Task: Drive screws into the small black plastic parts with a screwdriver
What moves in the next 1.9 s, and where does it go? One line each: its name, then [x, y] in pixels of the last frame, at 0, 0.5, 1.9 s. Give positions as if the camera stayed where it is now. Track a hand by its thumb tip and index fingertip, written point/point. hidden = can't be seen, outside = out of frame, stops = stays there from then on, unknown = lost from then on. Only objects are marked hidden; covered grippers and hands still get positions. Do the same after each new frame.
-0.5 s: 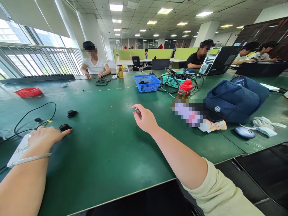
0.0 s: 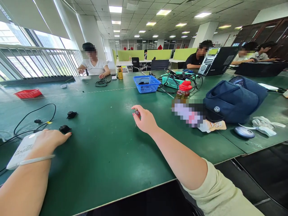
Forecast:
left hand: [71, 132]/[59, 136] [62, 125]/[59, 127] [64, 131]/[67, 117]

